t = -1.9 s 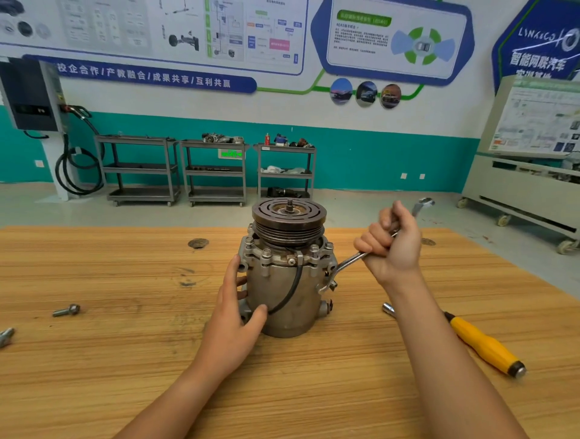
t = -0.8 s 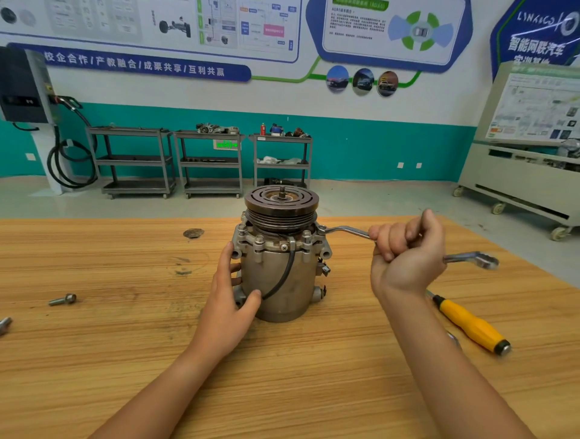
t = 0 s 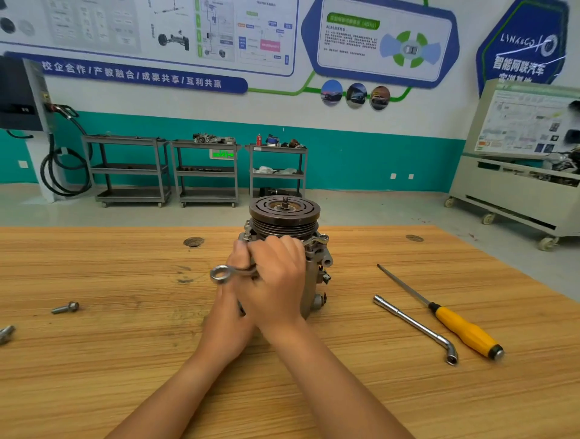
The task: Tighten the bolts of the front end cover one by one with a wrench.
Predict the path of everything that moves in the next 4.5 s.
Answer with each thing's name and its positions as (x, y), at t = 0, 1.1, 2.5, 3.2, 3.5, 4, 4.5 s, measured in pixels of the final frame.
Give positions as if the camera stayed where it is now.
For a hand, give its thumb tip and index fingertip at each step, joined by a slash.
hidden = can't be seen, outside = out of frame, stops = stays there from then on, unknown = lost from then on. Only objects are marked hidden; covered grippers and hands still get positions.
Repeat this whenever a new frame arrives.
silver double-ended ring wrench: (270, 260) (390, 222) (267, 256) (398, 215) (387, 211) (399, 257) (391, 281)
left hand: (263, 289)/(250, 271) (262, 292)/(233, 249) (265, 299)/(246, 259) (264, 293)/(233, 246) stops
right hand: (246, 236)/(249, 262) (412, 203)/(407, 207) (230, 239)/(250, 256) (424, 193)/(411, 195) (401, 190)/(397, 193) (414, 236)/(410, 248) (414, 244)/(371, 262)

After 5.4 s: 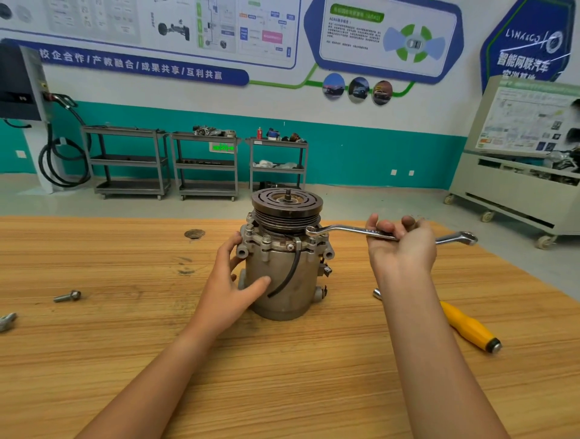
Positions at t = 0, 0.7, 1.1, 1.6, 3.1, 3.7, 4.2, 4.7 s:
silver double-ended ring wrench: (391, 236) (404, 236) (351, 265) (263, 244) (376, 220) (378, 209) (364, 261) (273, 251)
metal compressor with pulley: (285, 255) (284, 256) (270, 257) stops
left hand: (269, 276)/(245, 231) (264, 238)/(252, 211) (269, 266)/(226, 221) (266, 270)/(248, 232) (262, 285)/(241, 242) (263, 286)/(240, 240) (261, 286)/(241, 240) (256, 294)/(245, 252)
right hand: (410, 217)/(403, 216) (399, 221)/(406, 214) (347, 241)/(357, 233) (240, 246)/(239, 242) (389, 214)/(394, 212) (394, 192)/(395, 197) (360, 235)/(341, 250) (249, 223)/(242, 237)

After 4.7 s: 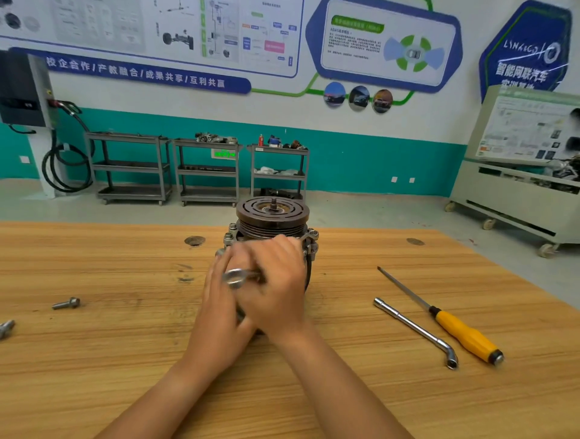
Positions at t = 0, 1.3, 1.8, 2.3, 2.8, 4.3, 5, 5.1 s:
silver double-ended ring wrench: (272, 261) (391, 248) (261, 251) (432, 202) (384, 222) (396, 221) (379, 238) (386, 248)
left hand: (255, 304)/(245, 261) (259, 297)/(242, 249) (261, 285)/(253, 273) (260, 296)/(239, 249) stops
right hand: (248, 233)/(241, 247) (418, 231)/(409, 241) (226, 230)/(236, 265) (473, 172)/(455, 198) (416, 197)/(408, 216) (443, 188)/(423, 213) (409, 218)/(408, 236) (419, 226)/(415, 247)

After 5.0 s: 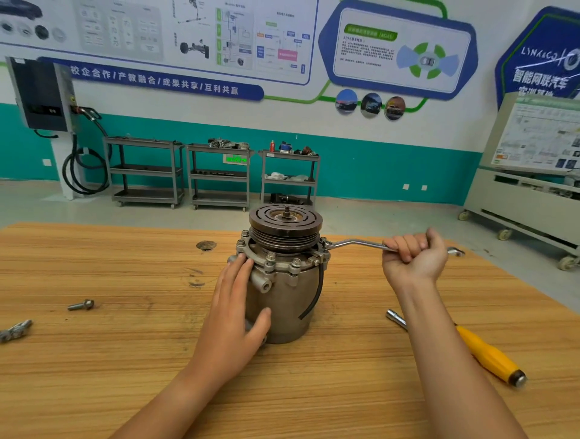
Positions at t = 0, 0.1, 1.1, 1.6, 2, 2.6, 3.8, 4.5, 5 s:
silver double-ended ring wrench: (393, 248) (401, 259) (462, 223) (401, 235) (403, 251) (310, 242) (393, 232) (403, 256) (418, 245)
right hand: (425, 228)/(425, 247) (436, 237)/(432, 259) (501, 192)/(492, 220) (432, 209)/(426, 216) (426, 231)/(423, 235) (277, 201)/(273, 252) (430, 203)/(422, 213) (440, 235)/(432, 249) unknown

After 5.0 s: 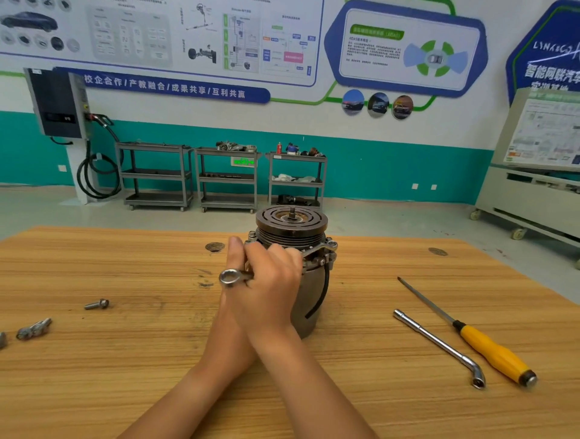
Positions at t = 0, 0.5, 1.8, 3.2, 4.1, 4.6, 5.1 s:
silver double-ended ring wrench: (423, 244) (439, 230) (314, 283) (404, 243) (357, 290) (358, 280) (395, 234)

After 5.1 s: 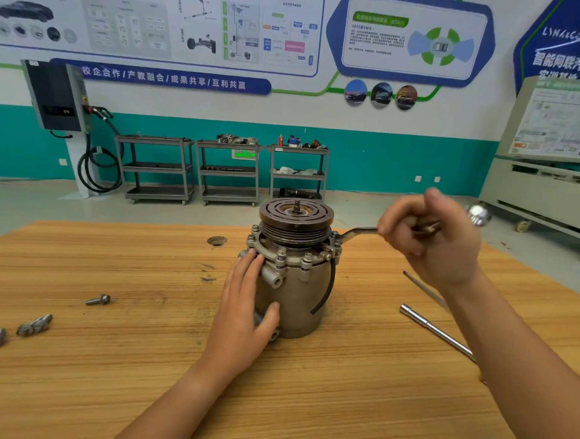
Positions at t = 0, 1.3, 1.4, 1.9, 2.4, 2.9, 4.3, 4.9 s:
silver double-ended ring wrench: (411, 228) (402, 289) (417, 291) (417, 219) (423, 226) (416, 232) (288, 260) (421, 220)
left hand: (277, 300)/(263, 253) (277, 300)/(263, 252) (277, 300)/(263, 253) (276, 301)/(262, 252) (277, 301)/(263, 251) (277, 301)/(262, 251) (283, 300)/(265, 266) (277, 300)/(264, 251)
right hand: (421, 184)/(379, 237) (388, 258)/(380, 258) (413, 238)/(393, 241) (473, 197)/(445, 184) (457, 220)/(450, 200) (442, 222)/(447, 198) (264, 229)/(273, 263) (458, 193)/(443, 207)

